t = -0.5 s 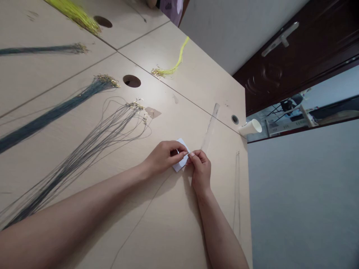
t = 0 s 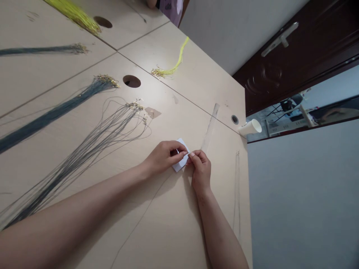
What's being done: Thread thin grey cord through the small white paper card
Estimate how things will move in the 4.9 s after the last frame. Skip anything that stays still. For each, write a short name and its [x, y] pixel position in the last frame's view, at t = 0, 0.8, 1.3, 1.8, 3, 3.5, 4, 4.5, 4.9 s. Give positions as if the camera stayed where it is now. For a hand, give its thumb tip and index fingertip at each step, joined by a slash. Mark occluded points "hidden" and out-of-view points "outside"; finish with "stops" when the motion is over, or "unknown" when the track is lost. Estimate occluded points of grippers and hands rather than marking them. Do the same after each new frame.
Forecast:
small white paper card: [181, 156] [181, 159] [181, 157] [183, 162] [189, 169] [190, 160] [187, 157] [188, 158] [187, 161]
single thin grey cord: [144, 213] [144, 214] [145, 214] [143, 224] [144, 235] [148, 243] [153, 232] [154, 229] [153, 233]
left hand: [185, 154]/[187, 156] [184, 148]/[187, 151] [185, 152]/[185, 156] [187, 153]/[184, 156] [194, 162]/[187, 162] [194, 169]/[190, 167] [191, 168]/[187, 168] [188, 172]/[184, 172] [188, 164]/[185, 162]

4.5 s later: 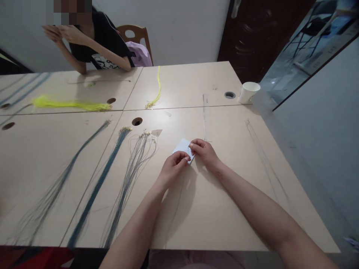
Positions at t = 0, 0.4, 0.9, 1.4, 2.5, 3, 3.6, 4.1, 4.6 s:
left hand: [189, 158]/[189, 160] [183, 153]/[181, 152] [184, 153]/[183, 152] [182, 152]/[183, 152] [180, 151]/[179, 151] [181, 152]/[182, 151] [182, 151]/[182, 153] [178, 150]/[180, 152] [182, 152]/[181, 152]
right hand: [191, 145]/[192, 149] [189, 147]/[191, 152] [187, 149]/[189, 152] stops

